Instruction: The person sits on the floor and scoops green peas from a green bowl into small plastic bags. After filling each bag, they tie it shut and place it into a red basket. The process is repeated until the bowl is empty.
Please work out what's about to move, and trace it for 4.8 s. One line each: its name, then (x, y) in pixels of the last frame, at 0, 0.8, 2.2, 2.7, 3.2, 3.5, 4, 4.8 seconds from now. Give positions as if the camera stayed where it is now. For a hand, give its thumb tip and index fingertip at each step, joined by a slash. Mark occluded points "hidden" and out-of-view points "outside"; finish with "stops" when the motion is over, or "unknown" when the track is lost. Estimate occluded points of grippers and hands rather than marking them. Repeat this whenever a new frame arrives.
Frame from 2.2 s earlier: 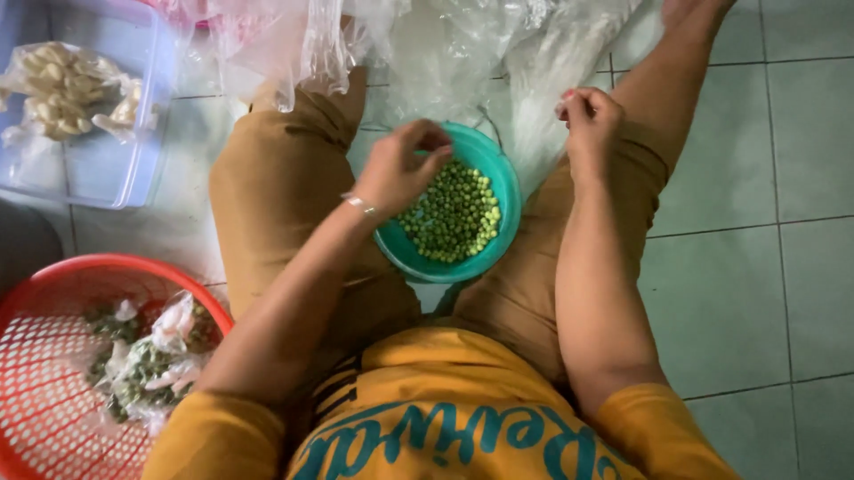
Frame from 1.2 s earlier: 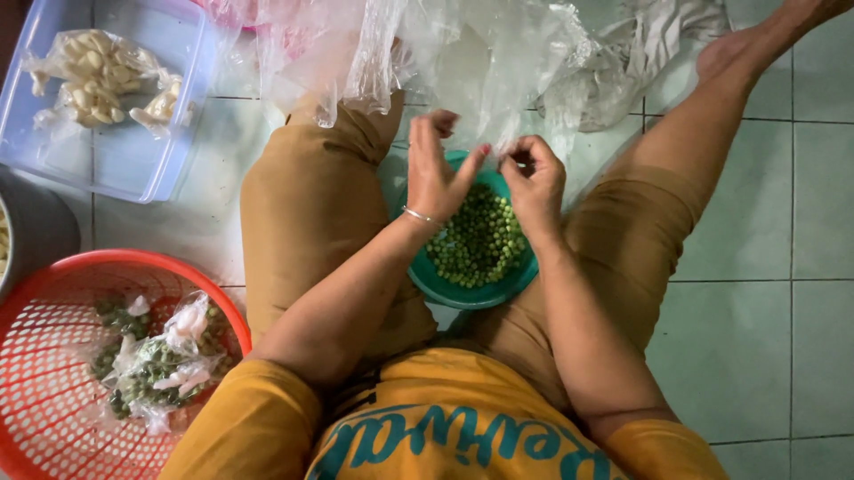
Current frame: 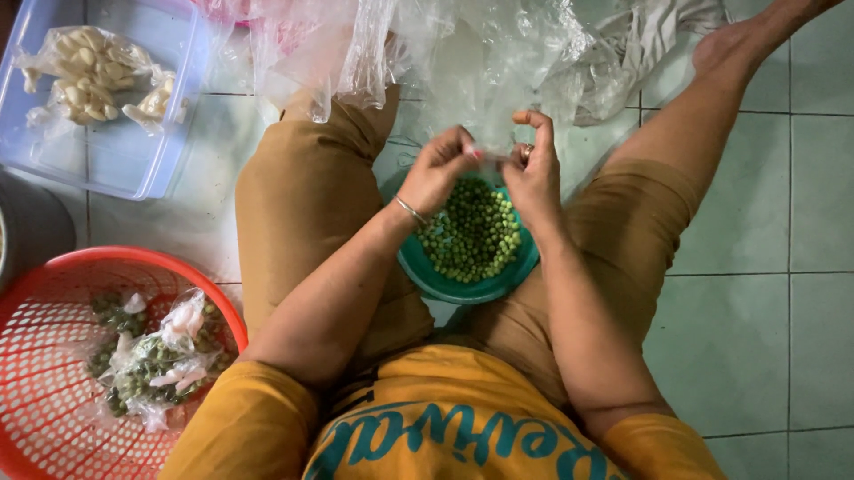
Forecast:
small clear plastic bag: (491, 149) (489, 169) (482, 191) (485, 194) (474, 192) (481, 194) stops
left hand: (481, 157)/(477, 156) (472, 164)/(472, 154) (473, 179)/(472, 177) (473, 160)/(477, 171) (461, 167)/(461, 171) (467, 171)/(471, 176) (474, 176)/(475, 181) (473, 175)/(471, 180)
right hand: (513, 156)/(518, 121) (491, 178)/(512, 119) (479, 241)/(471, 231) (505, 214)/(501, 205) (460, 245)/(444, 241) (482, 257)/(469, 244) (487, 224)/(470, 203) (480, 258)/(474, 257)

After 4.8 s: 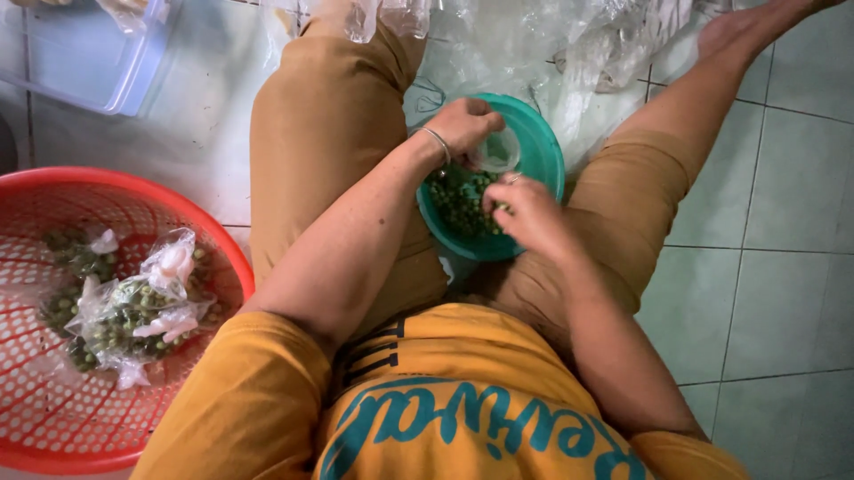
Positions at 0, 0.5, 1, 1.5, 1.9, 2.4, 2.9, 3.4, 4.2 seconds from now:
small clear plastic bag: (495, 151) (492, 155) (487, 145) (481, 150) (490, 141) (516, 132) (542, 153) (503, 190) (513, 136)
left hand: (503, 123)/(496, 129) (500, 126)/(494, 134) (484, 118)/(484, 123) (488, 117)/(489, 126) (497, 116)/(492, 119) (516, 188)/(481, 168) (510, 187)/(489, 187) (503, 206)/(499, 191) (504, 137)/(492, 165)
right hand: (495, 213)/(489, 211) (512, 167)/(500, 154) (470, 215)/(467, 215) (494, 157)/(483, 140) (503, 168)/(506, 158) (530, 130)/(546, 132) (528, 148)/(513, 148) (533, 195)/(536, 201) (498, 164)/(505, 169)

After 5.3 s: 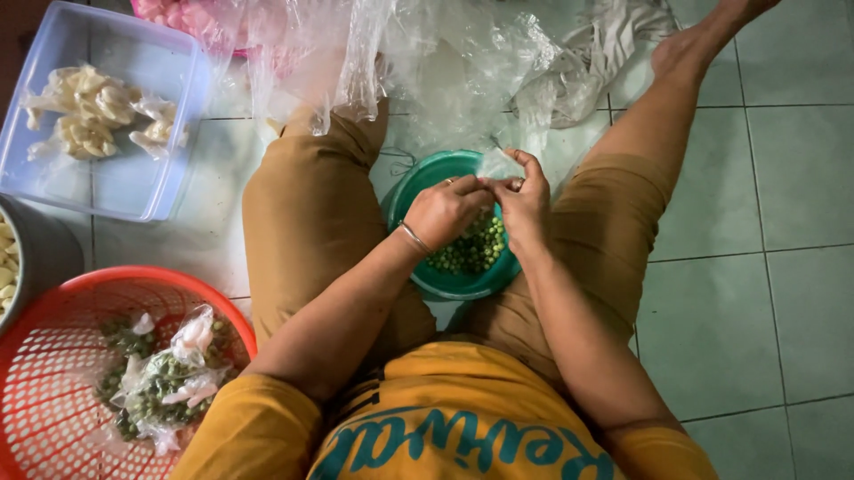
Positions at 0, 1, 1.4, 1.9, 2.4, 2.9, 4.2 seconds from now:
small clear plastic bag: (494, 180) (479, 190) (482, 201) (477, 194) (465, 203) (290, 229) (239, 366)
small clear plastic bag: (534, 125) (534, 125) (534, 125) (534, 125) (534, 125) (534, 125) (486, 169)
left hand: (483, 200)/(483, 205) (466, 186)/(463, 182) (472, 193)/(469, 193) (473, 199)/(469, 192) (458, 195)/(457, 194) (223, 213)/(240, 212) (486, 190)/(488, 194)
right hand: (484, 181)/(507, 152) (484, 195)/(510, 153) (488, 184)/(511, 160) (483, 190)/(503, 161) (465, 203)/(469, 192) (529, 156)/(532, 143) (511, 167)/(512, 159)

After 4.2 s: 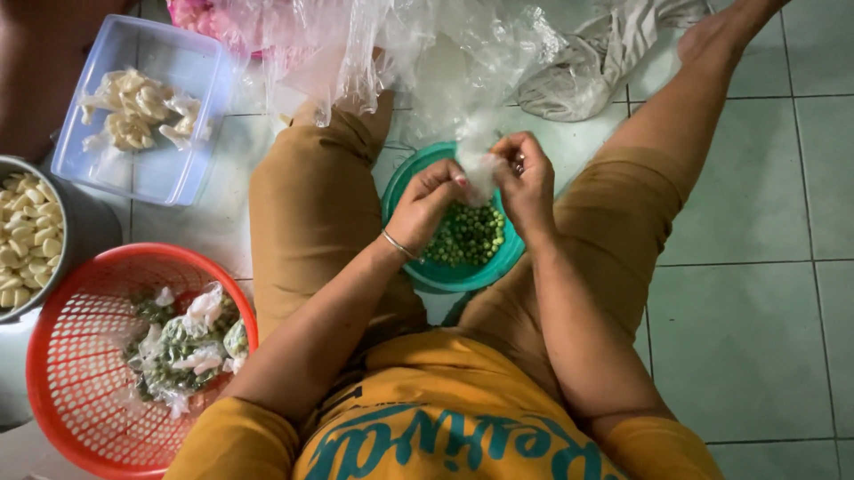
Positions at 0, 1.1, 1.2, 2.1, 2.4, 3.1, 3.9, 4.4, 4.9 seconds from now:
small clear plastic bag: (478, 163) (453, 189) (450, 189) (452, 187) (462, 189) (469, 198) (455, 188) (460, 206) (453, 183)
left hand: (465, 181)/(467, 185) (474, 217)/(464, 198) (446, 187)/(432, 174) (436, 173)/(436, 169) (448, 178)/(452, 172) (457, 176)/(459, 176) (437, 170)/(442, 172) (453, 182)/(460, 182) (434, 156)/(435, 168)
right hand: (495, 159)/(495, 150) (469, 189)/(496, 136) (454, 202)/(462, 147) (465, 258)/(463, 248) (464, 255)/(453, 238) (477, 201)/(478, 190) (458, 245)/(465, 246) (458, 215)/(442, 201) (457, 259)/(467, 221)

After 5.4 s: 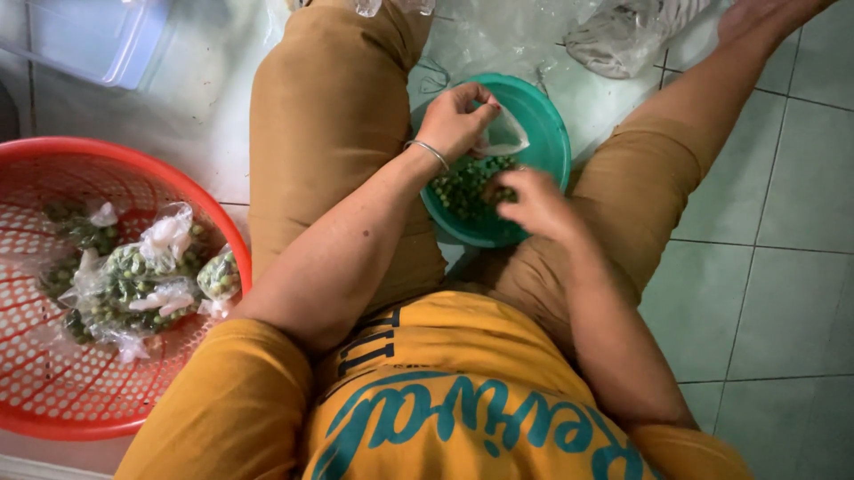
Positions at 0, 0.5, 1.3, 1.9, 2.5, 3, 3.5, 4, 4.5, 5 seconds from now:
small clear plastic bag: (502, 135) (499, 143) (502, 135) (500, 141) (490, 137) (486, 138) (486, 140) (476, 143) (485, 136) (551, 113)
left hand: (497, 103)/(496, 112) (504, 116)/(505, 120) (496, 104)/(495, 113) (500, 107)/(496, 120) (488, 115)/(479, 104) (486, 133)/(485, 104) (487, 113)/(487, 108) (483, 110)/(484, 108) (492, 114)/(493, 101) (505, 157)/(515, 159)
right hand: (502, 208)/(491, 191) (523, 166)/(511, 150) (501, 202)/(471, 198) (525, 159)/(520, 158) (486, 205)/(484, 210) (489, 197)/(482, 197) (466, 204)/(470, 202) (492, 150)/(481, 132) (465, 160)/(504, 85) (625, 65)/outside

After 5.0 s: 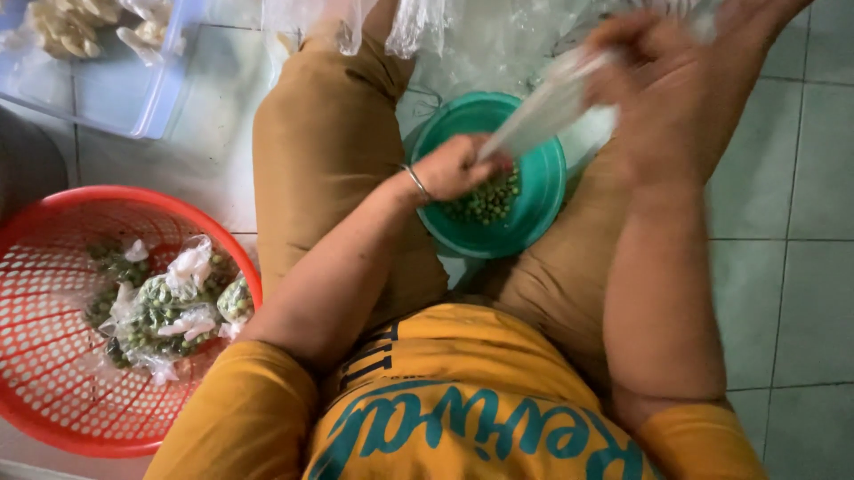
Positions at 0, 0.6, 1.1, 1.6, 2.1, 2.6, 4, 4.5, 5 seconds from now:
small clear plastic bag: (531, 120) (555, 131) (529, 202) (510, 197) (500, 144) (486, 147) (485, 158) (486, 143) (489, 146)
left hand: (498, 166)/(508, 168) (493, 197)/(471, 191) (501, 167)/(498, 175) (492, 166)/(499, 187) (487, 145)/(475, 170) (475, 164)/(465, 160) (480, 153)/(484, 148) (474, 144)/(467, 126) (485, 159)/(479, 154)
right hand: (593, 67)/outside (695, 28)/outside (572, 212)/(511, 186) (504, 223)/(504, 194) (484, 170)/(486, 173) (498, 162)/(501, 159) (486, 155)/(517, 108) (492, 154)/(527, 101) (499, 146)/(531, 102)

